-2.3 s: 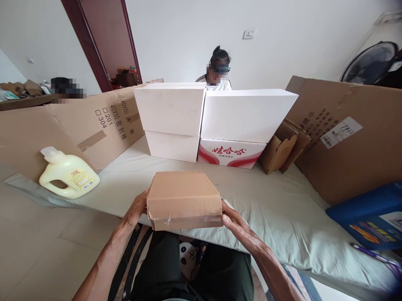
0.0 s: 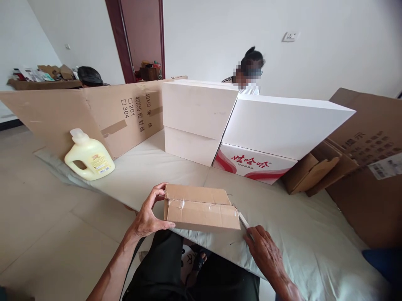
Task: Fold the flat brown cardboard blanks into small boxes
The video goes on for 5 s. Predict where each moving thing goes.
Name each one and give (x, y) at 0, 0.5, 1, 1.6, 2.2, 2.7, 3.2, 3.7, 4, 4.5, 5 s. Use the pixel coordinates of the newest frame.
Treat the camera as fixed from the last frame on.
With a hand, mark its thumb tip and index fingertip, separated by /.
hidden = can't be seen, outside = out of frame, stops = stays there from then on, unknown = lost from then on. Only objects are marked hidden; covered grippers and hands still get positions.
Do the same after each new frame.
white utility knife: (244, 222) (250, 224) (218, 199) (201, 206) (203, 202) (202, 200) (195, 200) (199, 198) (201, 200) (200, 201) (206, 201)
left hand: (174, 224)/(166, 197) (173, 223)/(168, 196) (175, 228)/(171, 197) stops
right hand: (247, 235)/(248, 237) (257, 231)/(256, 233) (227, 203)/(228, 212) (210, 207)/(212, 215) (212, 200)/(225, 210) (213, 199)/(224, 208) (205, 198)/(215, 208) (207, 196)/(218, 204) (209, 198)/(219, 207) (210, 199)/(219, 207) (215, 201)/(227, 210)

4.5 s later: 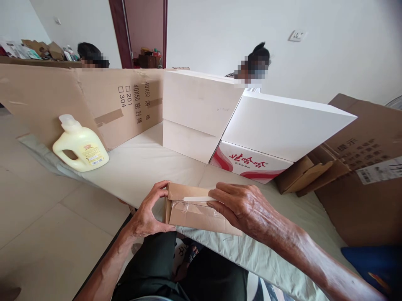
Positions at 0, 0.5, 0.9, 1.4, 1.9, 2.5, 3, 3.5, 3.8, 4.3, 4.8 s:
white utility knife: (200, 199) (206, 199) (232, 203) (276, 211) (255, 240) (307, 280) stops
left hand: (173, 226)/(172, 195) (171, 224)/(171, 195) (170, 222)/(169, 193) (167, 217)/(167, 190) (167, 214)/(171, 189) (169, 189)/(171, 184) (181, 208)/(171, 184) (174, 199)/(183, 191) (166, 201)/(184, 190) (165, 201)/(182, 193) (168, 210)/(172, 185)
right hand: (210, 198)/(218, 206) (215, 199)/(225, 208) (240, 203)/(247, 210) (285, 217)/(279, 216) (253, 241)/(251, 232) (228, 227)/(236, 214) (229, 233)/(232, 233) (229, 235)/(228, 236) (227, 238)/(219, 234) (223, 232)/(230, 233) (234, 228)/(250, 211)

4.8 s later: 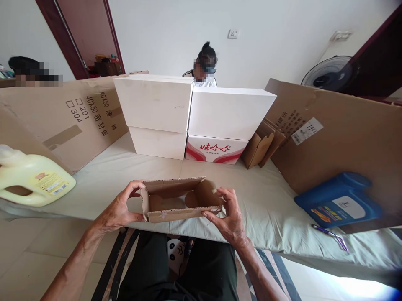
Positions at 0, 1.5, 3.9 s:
small brown cardboard box: (180, 201) (170, 201) (189, 186)
left hand: (145, 214)/(144, 189) (146, 171)/(132, 158) (142, 184)/(154, 183)
right hand: (205, 210)/(216, 190) (196, 190)/(189, 189) (229, 210)/(226, 215)

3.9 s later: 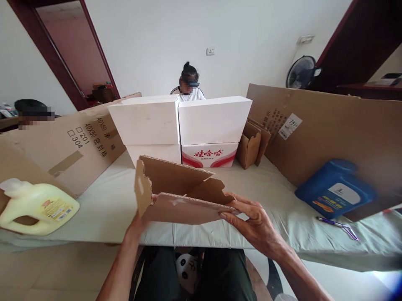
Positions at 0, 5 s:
small brown cardboard box: (183, 194) (267, 141)
left hand: (140, 199)/(152, 196) (111, 241)/(109, 239)
right hand: (219, 211)/(219, 217) (257, 157)/(270, 154)

